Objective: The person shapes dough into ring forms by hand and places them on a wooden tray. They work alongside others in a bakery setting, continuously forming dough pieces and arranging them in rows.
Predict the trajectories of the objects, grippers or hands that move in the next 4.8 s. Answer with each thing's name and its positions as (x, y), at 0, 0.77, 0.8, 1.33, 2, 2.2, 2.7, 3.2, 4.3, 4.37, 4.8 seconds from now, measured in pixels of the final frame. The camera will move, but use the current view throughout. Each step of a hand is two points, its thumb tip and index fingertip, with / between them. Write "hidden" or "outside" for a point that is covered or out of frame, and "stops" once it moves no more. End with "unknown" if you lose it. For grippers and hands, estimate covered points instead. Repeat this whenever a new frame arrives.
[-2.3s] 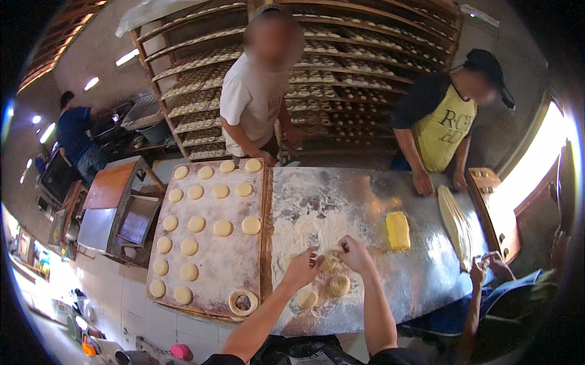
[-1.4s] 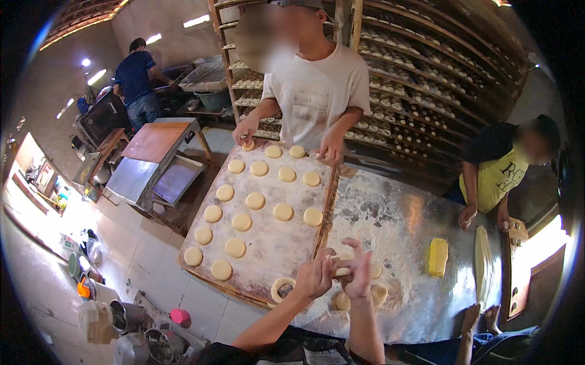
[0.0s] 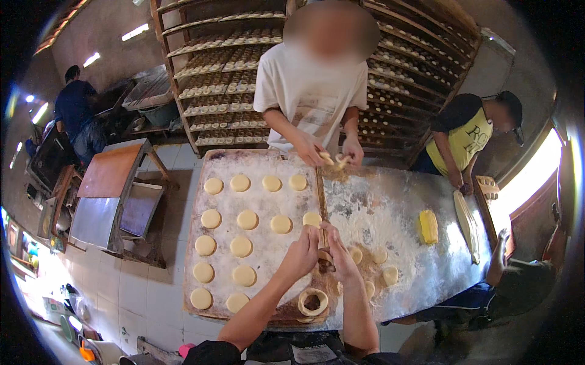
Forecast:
pale dough piece: (322, 246) (312, 257) stops
pale dough piece: (367, 289) (367, 289) (367, 289) (367, 289) (359, 290) (369, 287) (374, 285) (369, 292) (286, 295) (295, 299) (272, 300)
left hand: (315, 235)/(312, 234) (300, 266)/(294, 241) (301, 268)/(294, 242) (303, 296)/(298, 270) (342, 291)/(336, 278) (368, 291)/(360, 287) (370, 288)/(373, 272) (366, 293)/(353, 282) (280, 290)/(279, 288) (275, 290)/(276, 287) (254, 276)/(233, 260)
right hand: (334, 232)/(325, 225) (319, 264)/(333, 242) (322, 267)/(336, 244) (315, 295)/(326, 265) (358, 290)/(364, 282) (370, 289)/(376, 276) (372, 280)/(378, 257) (368, 282)/(355, 263) (290, 293)/(280, 279) (296, 287)/(282, 274) (287, 272)/(307, 247)

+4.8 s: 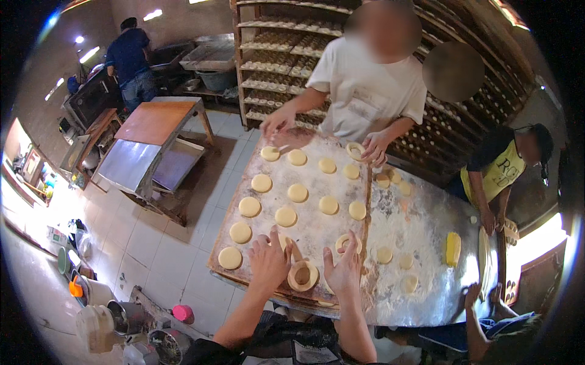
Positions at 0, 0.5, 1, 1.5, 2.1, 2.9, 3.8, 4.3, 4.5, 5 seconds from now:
pale dough piece: (265, 271) (265, 271) (271, 273) (383, 282) (414, 284) (369, 277) (338, 252) (338, 244) (328, 222) (317, 240)
pale dough piece: (283, 244) (283, 244) (281, 246) (394, 285) (388, 284) (380, 283) stops
left hand: (291, 247)/(275, 227) (295, 273)/(289, 244) (269, 279)/(264, 272) (376, 286)/(381, 276) (411, 289)/(406, 281) (354, 267)/(350, 259) (321, 238)/(321, 235) (330, 230)/(326, 222) (330, 218)/(323, 213) (306, 239)/(301, 213)
right hand: (326, 251)/(350, 232) (307, 273)/(319, 243) (280, 249)/(281, 240) (392, 286)/(397, 278) (407, 290)/(414, 275) (366, 263)/(355, 250) (370, 248)/(338, 227) (351, 225)/(338, 217) (330, 217)/(341, 212) (324, 245)/(342, 218)

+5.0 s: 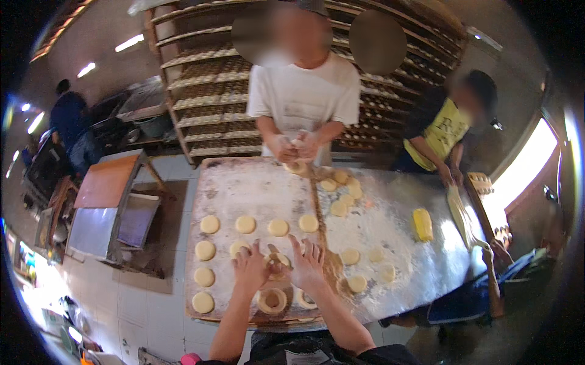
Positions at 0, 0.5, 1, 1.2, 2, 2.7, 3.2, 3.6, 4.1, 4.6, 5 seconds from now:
pale dough piece: (356, 283) (351, 281) (369, 285) (365, 276) (324, 295) (240, 304) (229, 293) (234, 300) stops
pale dough piece: (203, 302) (203, 302) (203, 302) (203, 302) (203, 302) (203, 302) (203, 302) (203, 302) (205, 302) (353, 273) (375, 269)
pale dough piece: (239, 249) (239, 249) (239, 249) (239, 249) (239, 249) (239, 249) (239, 249) (239, 249) (238, 259) (388, 255) (390, 259)
left hand: (268, 265)/(255, 242) (345, 284)/(336, 278) (367, 286)/(364, 273) (355, 276)/(354, 262) (316, 286)/(312, 284) (241, 295)/(240, 290) (220, 278)/(212, 274) (234, 300)/(212, 285) (208, 298)/(196, 294) (349, 278)/(347, 268) (373, 271)/(367, 264)
right hand: (287, 265)/(295, 236) (354, 285)/(357, 276) (362, 276)/(370, 256) (359, 282)/(353, 262) (339, 286)/(310, 270) (250, 306)/(238, 294) (227, 276)/(232, 261) (242, 293)/(237, 266) (235, 259)/(235, 247) (387, 255)/(389, 248) (390, 258)/(392, 251)

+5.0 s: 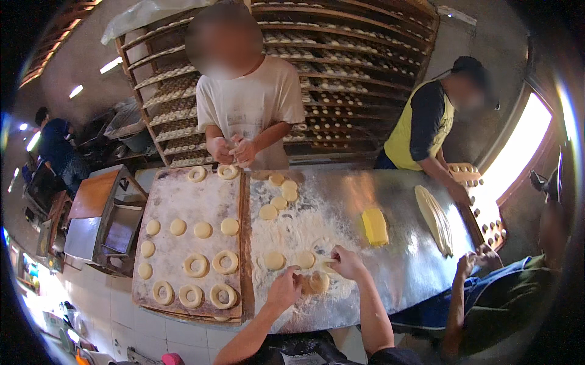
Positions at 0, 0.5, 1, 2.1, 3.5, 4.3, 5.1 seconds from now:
pale dough piece: (300, 276) (304, 276) (261, 288) (147, 296) (142, 289) stops
pale dough piece: (329, 266) hidden hidden hidden hidden hidden (314, 284)
pale dough piece: (144, 270) (144, 270) (144, 270) (144, 270) (144, 270) (184, 257) (321, 267)
pale dough piece: (147, 248) (147, 248) (147, 248) (147, 248) (147, 248) (235, 249) (279, 246)
left hand: (302, 279)/(297, 271) (309, 285)/(302, 275) (252, 293)/(246, 274) (149, 290)/(152, 287) (150, 287)/(134, 277) (189, 262)/(186, 250) (319, 273)/(314, 267)
right hand: (330, 266)/(333, 257) (305, 271)/(312, 253) (277, 266)/(271, 265) (151, 285)/(150, 270) (151, 276)/(150, 255) (236, 254)/(240, 239) (324, 273)/(330, 261)

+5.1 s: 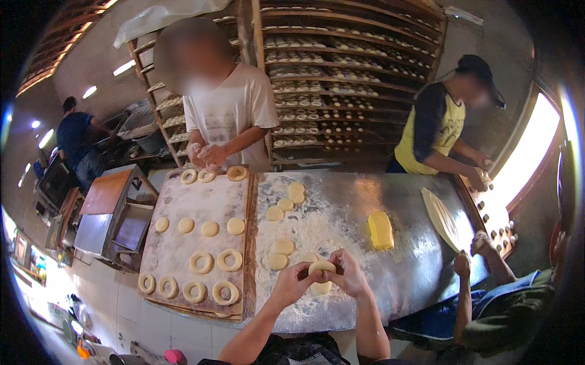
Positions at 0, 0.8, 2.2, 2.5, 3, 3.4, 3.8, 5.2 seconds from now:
pale dough piece: (320, 286) (320, 286) (320, 286) (320, 286) (320, 286) (303, 282) (295, 280) (181, 262)
pale dough piece: (322, 268) (242, 289) (176, 253) (179, 260) stops
left hand: (320, 274)/(316, 268) (234, 276)/(233, 269) (177, 246)/(180, 244) (181, 252)/(170, 237) (183, 262)/(168, 239) (256, 276)/(255, 259) (291, 288)/(289, 277) (172, 254)/(175, 253)
right hand: (325, 275)/(332, 263) (248, 271)/(238, 262) (174, 240)/(185, 232) (185, 251)/(193, 226) (230, 264)/(238, 249) (294, 290)/(304, 283) (295, 282)/(309, 262) (181, 252)/(183, 238)

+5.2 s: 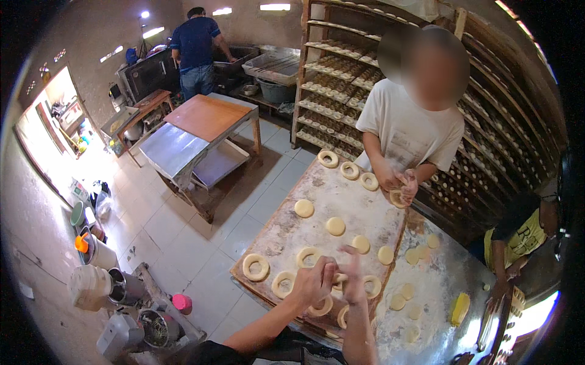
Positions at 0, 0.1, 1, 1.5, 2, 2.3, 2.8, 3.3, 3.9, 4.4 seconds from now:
pale dough piece: (339, 277) (326, 264) (276, 241) stops
pale dough piece: (304, 208) (304, 208) (304, 208) (300, 208) (394, 315) (412, 319) (431, 319) (405, 302) (343, 267) (319, 226)
pale dough piece: (335, 225) (335, 225) (335, 225) (330, 226) (420, 319) (420, 323) hidden hidden (394, 323) (394, 323)
left hand: (333, 264)/(332, 262) (323, 259)/(322, 255) (275, 242)/(262, 219) (306, 211)/(299, 209) (384, 317)/(392, 309) (404, 323)/(411, 311) (422, 319)/(429, 311) (395, 298)/(392, 287) (333, 252)/(333, 252) (316, 219)/(316, 219)
right hand: (345, 267)/(342, 246) (331, 263)/(329, 244) (282, 239)/(300, 219) (330, 222)/(339, 215) (419, 319)/(425, 313) (422, 321)/(428, 319) (428, 310)/(444, 297) (411, 300)/(408, 285) (362, 258)/(341, 243) (330, 214)/(327, 207)

